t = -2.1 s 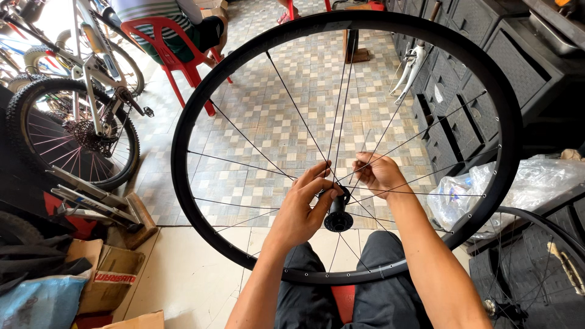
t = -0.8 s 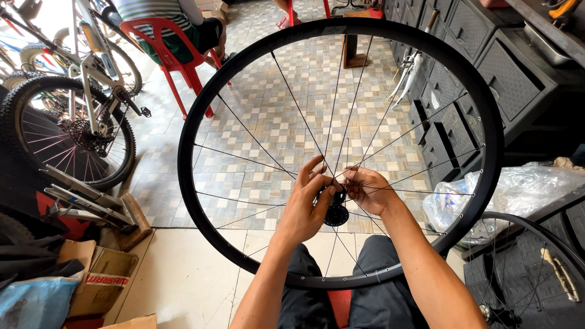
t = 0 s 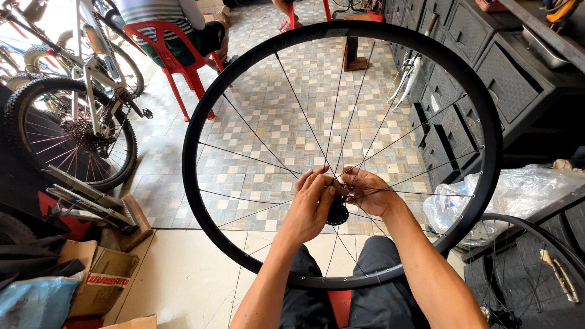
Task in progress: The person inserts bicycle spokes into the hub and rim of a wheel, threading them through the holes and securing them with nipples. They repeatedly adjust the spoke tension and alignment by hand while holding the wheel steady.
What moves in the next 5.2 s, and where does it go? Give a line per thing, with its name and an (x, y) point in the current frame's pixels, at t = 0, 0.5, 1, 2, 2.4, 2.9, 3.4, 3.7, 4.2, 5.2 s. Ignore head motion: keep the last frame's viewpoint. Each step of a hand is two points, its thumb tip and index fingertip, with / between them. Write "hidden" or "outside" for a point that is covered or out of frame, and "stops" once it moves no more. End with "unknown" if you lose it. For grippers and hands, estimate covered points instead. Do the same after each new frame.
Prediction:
left hand: (331, 188)/(341, 190) (330, 181)/(338, 186) (330, 177)/(337, 177) (345, 190)/(340, 186) (346, 190)/(338, 190) (348, 189)/(343, 189) (344, 182)/(338, 175) (289, 69)/(291, 57) (323, 62)/(329, 57) (316, 62)/(319, 59)
right hand: (348, 174)/(344, 174) (364, 202)/(366, 199) (346, 266)/(337, 257) (391, 132)/(385, 118) (339, 146)/(333, 152) (354, 179)/(346, 172) (349, 163)/(340, 159) (359, 164)/(345, 165) (354, 157)/(344, 156) (352, 158)/(344, 158)

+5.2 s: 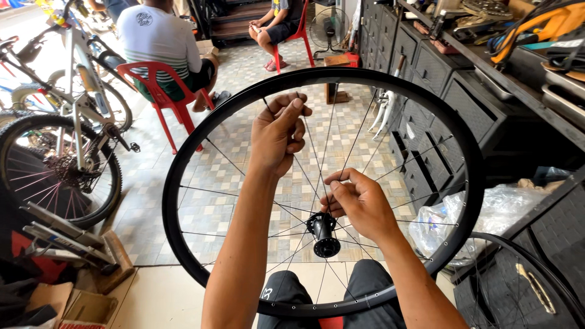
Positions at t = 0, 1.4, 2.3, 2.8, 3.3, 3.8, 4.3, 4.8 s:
black spoked bicycle wheel without tire: (322, 227) (335, 230) (342, 230) (355, 231) (351, 240) (353, 247) (349, 245) (350, 244)
small black spoke nipple: hidden hidden hidden hidden hidden (353, 64) (342, 95) hidden
left hand: (297, 101)/(300, 98) (293, 115)/(297, 122) (302, 112)/(305, 115) (316, 102)/(318, 99) (339, 112)/(341, 114) (350, 127)/(355, 126) (340, 123)/(344, 121) (342, 122)/(347, 122)
right hand: (334, 185)/(326, 184) outside outside unknown

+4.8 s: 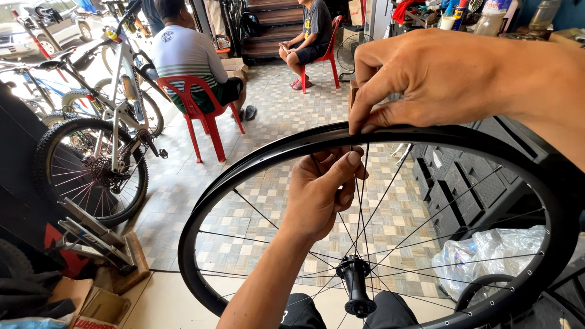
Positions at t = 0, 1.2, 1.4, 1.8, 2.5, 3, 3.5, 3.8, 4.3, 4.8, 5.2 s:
black spoked bicycle wheel without tire: (353, 271) (350, 265) (349, 261) (351, 263) (350, 258) (351, 259) (351, 259) (351, 258) (350, 259) (347, 260) (352, 261)
small black spoke nipple: hidden hidden hidden hidden hidden (436, 105) (431, 118) hidden hidden hidden hidden
left hand: (353, 156)/(357, 156) (346, 134)/(344, 138) (341, 133)/(340, 134) (341, 132)/(339, 135) (332, 132)/(331, 133) (331, 133)/(330, 135) (332, 134)/(328, 136) (332, 134)/(329, 136) (332, 133)/(331, 135) (332, 133)/(330, 135) (343, 136)/(343, 137)
right hand: (372, 129)/(357, 128) outside outside unknown

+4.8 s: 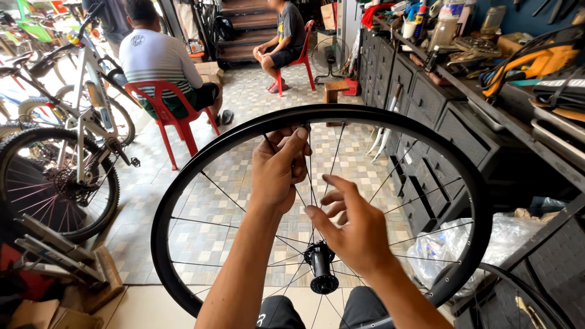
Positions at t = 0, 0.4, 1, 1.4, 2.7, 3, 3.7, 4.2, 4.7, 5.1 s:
left hand: (300, 133)/(298, 135) (309, 135)/(311, 136) (304, 133)/(311, 130) (305, 134)/(314, 133) (317, 135)/(322, 135) (320, 135)/(317, 135) (316, 134)/(321, 135) (317, 135)/(321, 133) (310, 137)/(318, 133) (317, 137)/(319, 137)
right hand: (310, 210)/(326, 180) (315, 193)/(319, 193) (314, 195)/(324, 177) (316, 195)/(325, 176) (319, 187)/(331, 177) stops

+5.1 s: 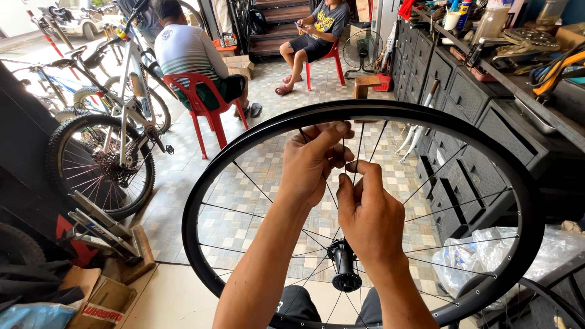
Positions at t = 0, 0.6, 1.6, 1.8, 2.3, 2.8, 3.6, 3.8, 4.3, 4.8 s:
left hand: (340, 130)/(342, 130) (338, 131)/(341, 128) (409, 128)/(360, 104) (416, 103)/(394, 108) (400, 122)/(398, 124) (400, 121)/(401, 126) (408, 126)/(405, 127) stops
right hand: (341, 180)/(352, 169) (341, 180)/(352, 169) (360, 186)/(365, 169) (369, 188)/(385, 161) (380, 186)/(384, 158) (382, 189)/(383, 162) (374, 182)/(379, 160) stops

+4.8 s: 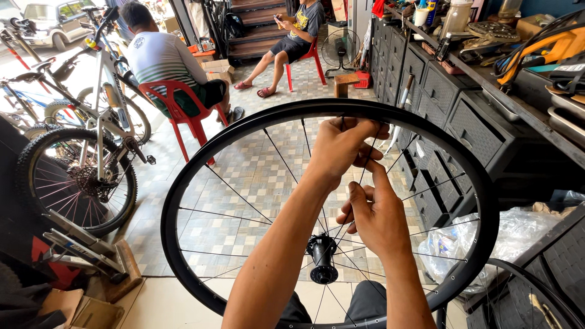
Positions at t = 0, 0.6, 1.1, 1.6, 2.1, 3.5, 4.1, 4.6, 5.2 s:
black spoked bicycle wheel without tire: (321, 249) (322, 250) (322, 250) (322, 250) (320, 249) (326, 233) (333, 230) (333, 229) (307, 239)
left hand: (375, 125)/(379, 126) (378, 131)/(374, 127) (378, 130)/(374, 127) (381, 127)/(378, 126) (377, 130)/(376, 126) (218, 167)/(210, 150) (310, 226)/(308, 210) (308, 208)/(320, 212) (279, 213)/(288, 220)
right hand: (350, 184)/(355, 163) (350, 184)/(356, 162) (349, 184)/(355, 161) (350, 184)/(357, 162) (350, 184)/(356, 161) (468, 156)/(464, 165) (466, 159)/(457, 167) (335, 235)/(341, 229) (518, 209)/(526, 205)

